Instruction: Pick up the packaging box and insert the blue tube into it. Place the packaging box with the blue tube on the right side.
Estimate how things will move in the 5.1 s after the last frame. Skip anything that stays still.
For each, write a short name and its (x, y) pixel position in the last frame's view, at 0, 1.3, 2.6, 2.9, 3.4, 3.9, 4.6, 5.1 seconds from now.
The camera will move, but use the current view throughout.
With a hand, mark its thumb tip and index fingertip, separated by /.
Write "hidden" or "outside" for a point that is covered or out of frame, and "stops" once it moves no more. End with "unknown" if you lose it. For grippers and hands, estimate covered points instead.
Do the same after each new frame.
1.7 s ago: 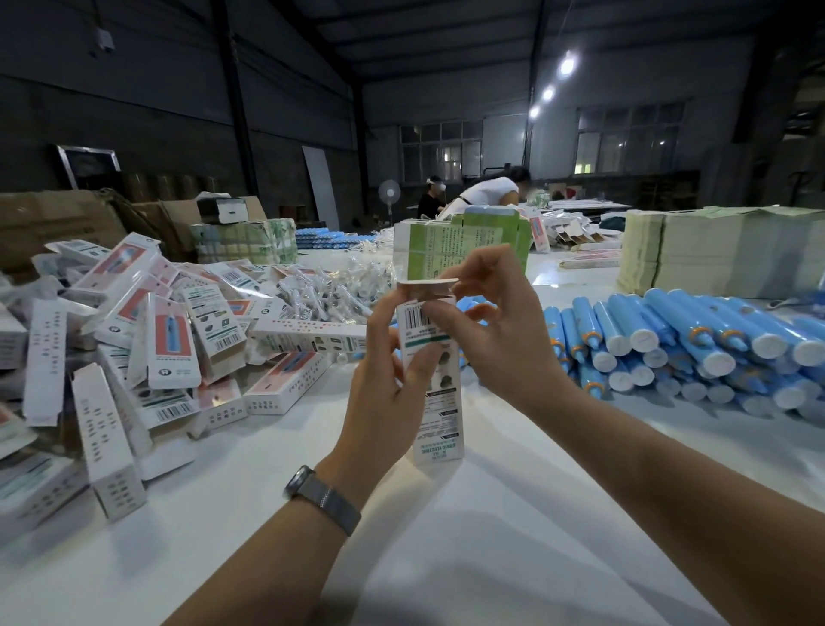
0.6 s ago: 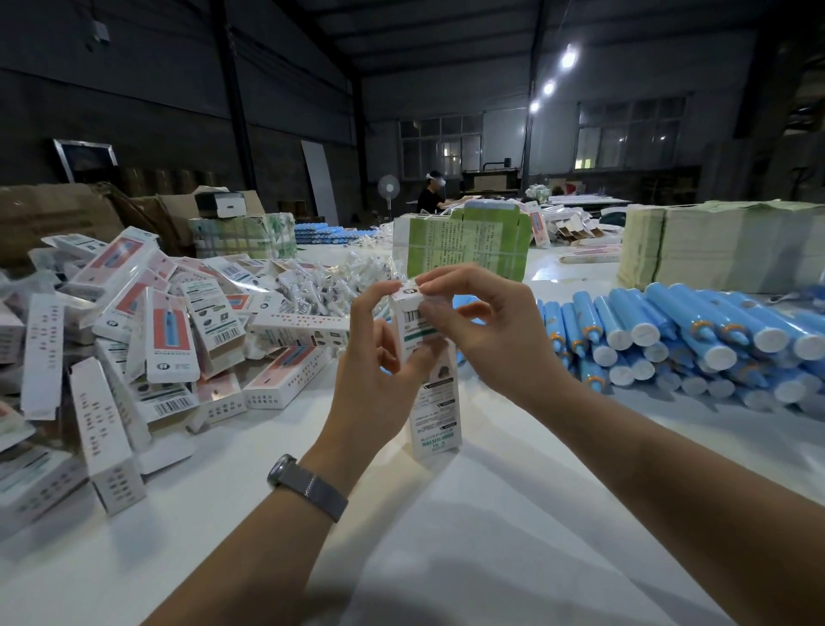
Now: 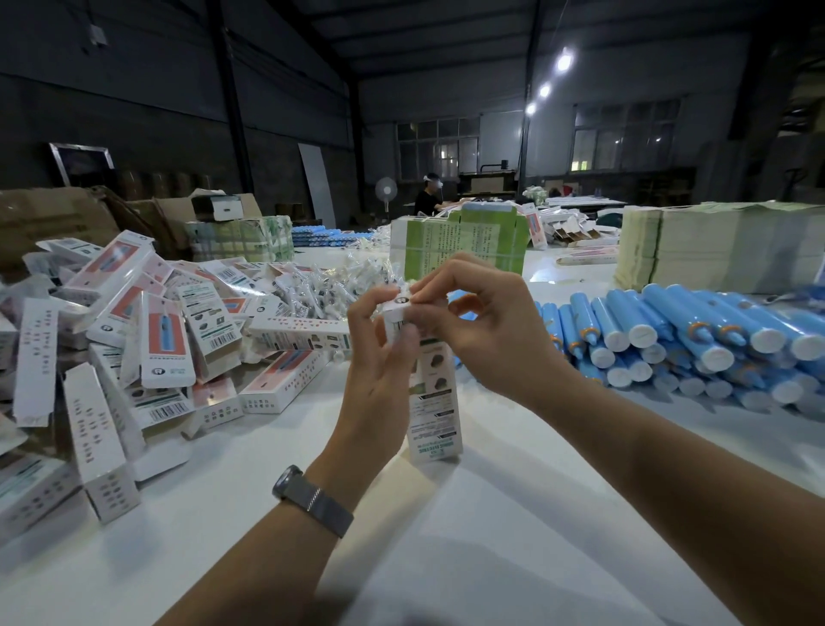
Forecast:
white printed packaging box: (431, 381) (428, 383) (420, 377) (418, 376) (423, 376) (427, 379) (735, 443) outside
left hand: (413, 322)/(409, 290) (423, 324)/(411, 281) (471, 367)/(418, 292) (466, 366)/(414, 297) (465, 368)/(406, 280) (418, 355)/(408, 281) (409, 355)/(405, 299) (418, 377)/(424, 345)
right hand: (406, 310)/(413, 309) (419, 293)/(408, 293) (411, 288)/(412, 287) (413, 304)/(440, 292) (415, 307)/(438, 305) (404, 321)/(420, 291) (594, 368)/(589, 297) outside

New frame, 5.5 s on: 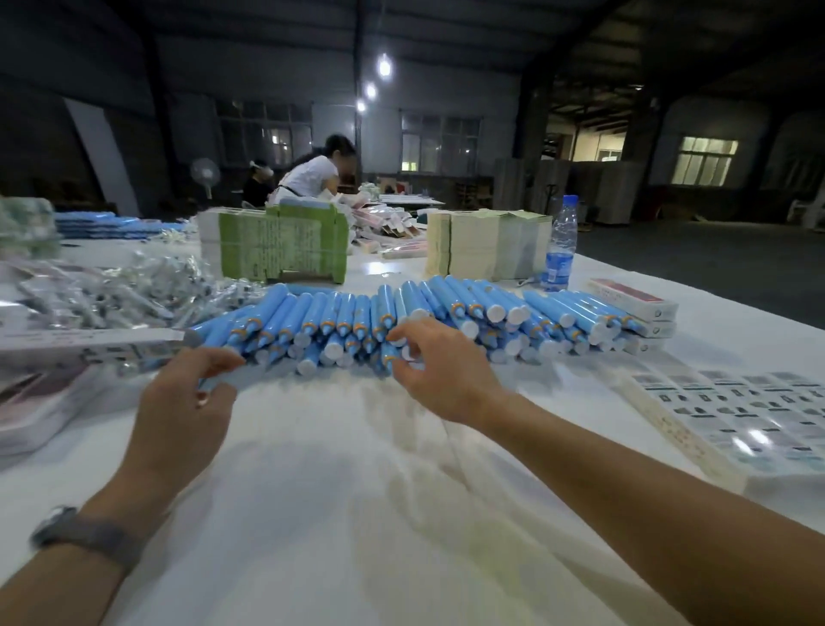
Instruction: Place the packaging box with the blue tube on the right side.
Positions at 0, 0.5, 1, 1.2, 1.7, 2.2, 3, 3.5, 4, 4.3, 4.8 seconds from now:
white printed packaging box: (90, 347) (90, 347) (96, 343) (101, 343) (240, 309) (184, 327) (150, 326) (143, 334) (154, 331) (134, 324) (99, 329)
blue tube with orange ring: hidden hidden hidden hidden hidden hidden hidden (221, 221) (154, 263) hidden hidden
left hand: (222, 386)/(241, 361) (111, 388)/(108, 357) (114, 394)/(72, 349) (104, 377)/(75, 370) (228, 354)/(245, 327) (191, 346)/(184, 334) (166, 352)/(128, 336) (161, 355)/(125, 344) (167, 352)/(130, 349) (165, 357)/(130, 356) (126, 349)/(83, 341)
right hand: (395, 357)/(388, 335) (224, 401)/(219, 384) (222, 400)/(219, 384) (215, 395)/(217, 372) (215, 363)/(259, 288) (252, 388)/(239, 337) (259, 331)/(240, 312) (246, 165)/(240, 160) (147, 232)/(174, 193) (124, 311)/(138, 306) (182, 308)/(171, 294)

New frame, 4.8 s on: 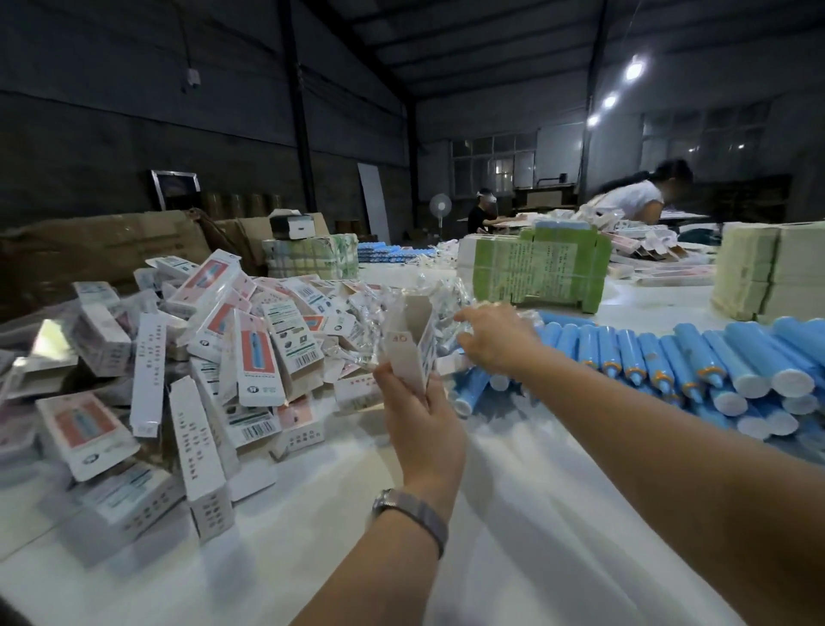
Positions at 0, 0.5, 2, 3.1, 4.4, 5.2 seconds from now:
white printed packaging box: (411, 346) (416, 344) (515, 347) (530, 397) (535, 419) (542, 422)
left hand: (431, 368)/(405, 356) (430, 369)/(411, 355) (516, 393)/(505, 379) (511, 360)/(499, 304) (509, 359)/(500, 315) (527, 363)/(515, 307)
right hand: (464, 331)/(453, 317) (442, 342)/(447, 339) (553, 304)/(559, 268) (523, 354)/(543, 300) (515, 355)/(516, 318) (516, 332)/(516, 328)

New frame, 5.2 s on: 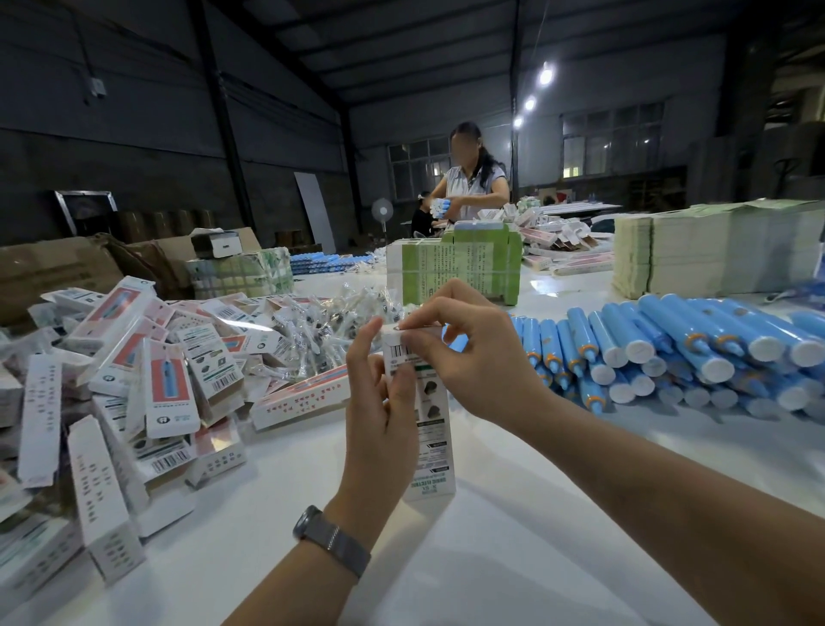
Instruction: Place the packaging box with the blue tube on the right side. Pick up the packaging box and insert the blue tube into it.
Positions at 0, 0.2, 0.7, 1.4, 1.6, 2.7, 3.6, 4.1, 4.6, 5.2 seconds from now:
white printed packaging box: (427, 413) (428, 414) (423, 415) (420, 413) (419, 413) (421, 415) (486, 402) outside outside hidden
left hand: (408, 362)/(392, 313) (411, 361)/(398, 315) (410, 362)/(396, 315) (407, 362)/(389, 310) (406, 362)/(399, 319) (398, 358)/(392, 323) (409, 367)/(392, 317) (401, 370)/(414, 366) (415, 387)/(422, 368) (393, 405)/(408, 397)
right hand: (401, 334)/(401, 331) (403, 333)/(403, 333) (401, 328)/(399, 331) (401, 322)/(394, 324) (402, 324)/(394, 326) (408, 340)/(415, 332) (428, 356)/(433, 302) outside outside (425, 436)/(425, 420)

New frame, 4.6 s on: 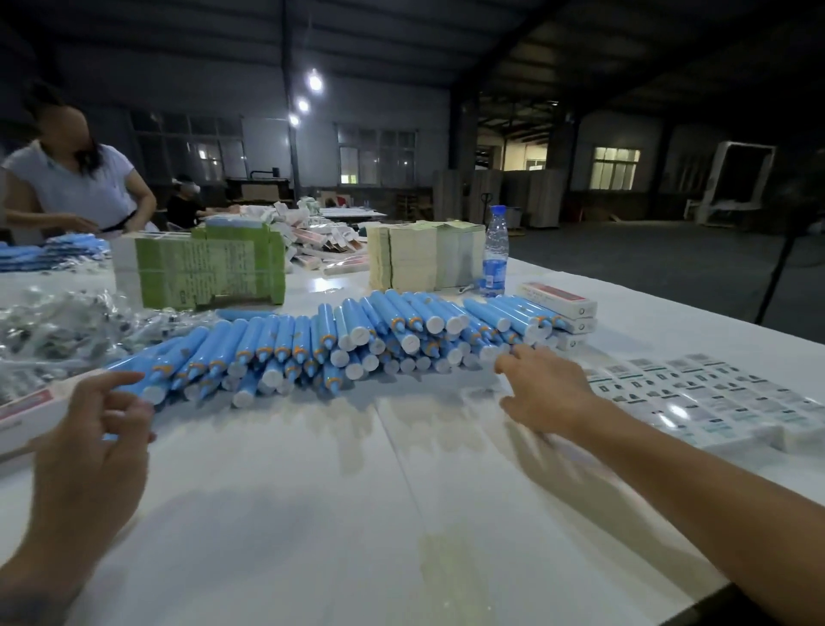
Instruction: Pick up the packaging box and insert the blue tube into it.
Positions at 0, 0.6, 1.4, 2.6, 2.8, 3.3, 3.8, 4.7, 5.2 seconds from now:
white printed packaging box: outside outside outside (80, 393) (70, 390) (69, 386) (76, 389) (66, 374) (65, 378)
left hand: (130, 399)/(138, 377) (105, 427)/(125, 413) outside (126, 385)/(96, 380) (140, 384)/(85, 389) (143, 385)/(93, 384) (141, 389)/(102, 391) (128, 390)/(72, 400) (133, 387)/(77, 392)
right hand: (504, 390)/(496, 364) (155, 452)/(156, 434) (156, 444)/(163, 439) (164, 392)/(157, 382) (214, 390)/(200, 351) (247, 381)/(238, 353) (260, 371)/(247, 364) (220, 179)/(205, 157) (222, 175)/(207, 156)

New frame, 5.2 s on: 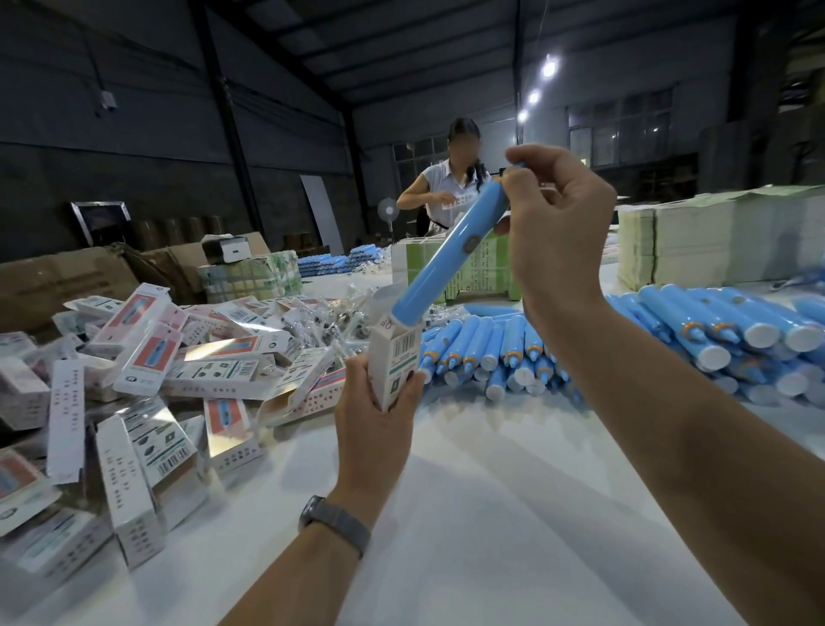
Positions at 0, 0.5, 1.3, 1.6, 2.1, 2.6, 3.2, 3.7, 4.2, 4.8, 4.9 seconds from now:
white printed packaging box: (393, 360) (388, 357) (400, 357) (374, 353) (308, 354) (317, 345) (330, 344) (328, 347) (354, 345) (375, 357) (378, 358)
blue tube with orange ring: (454, 250) (426, 257) (404, 303) hidden hidden hidden hidden hidden hidden hidden hidden
small clear-wrapped brush head: hidden hidden hidden hidden hidden hidden hidden hidden (385, 281) (386, 287) (382, 302)
left hand: (421, 371)/(388, 369) (412, 371)/(383, 377) (420, 375)/(398, 376) (400, 368)/(378, 369) (330, 358)/(296, 356) (334, 357)/(309, 350) (345, 358)/(322, 349) (343, 357)/(318, 351) (372, 359)/(348, 361) (390, 366)/(366, 370) (392, 366)/(370, 369)
right hand: (510, 171)/(500, 154) (462, 186)/(453, 170) (408, 248)/(408, 241) (375, 316)/(375, 313) (381, 349)/(368, 338) (337, 359)/(343, 369) (356, 361)/(365, 375) (347, 331)/(345, 339) (391, 257)/(380, 267) (381, 278)/(399, 252) (380, 296)/(388, 275)

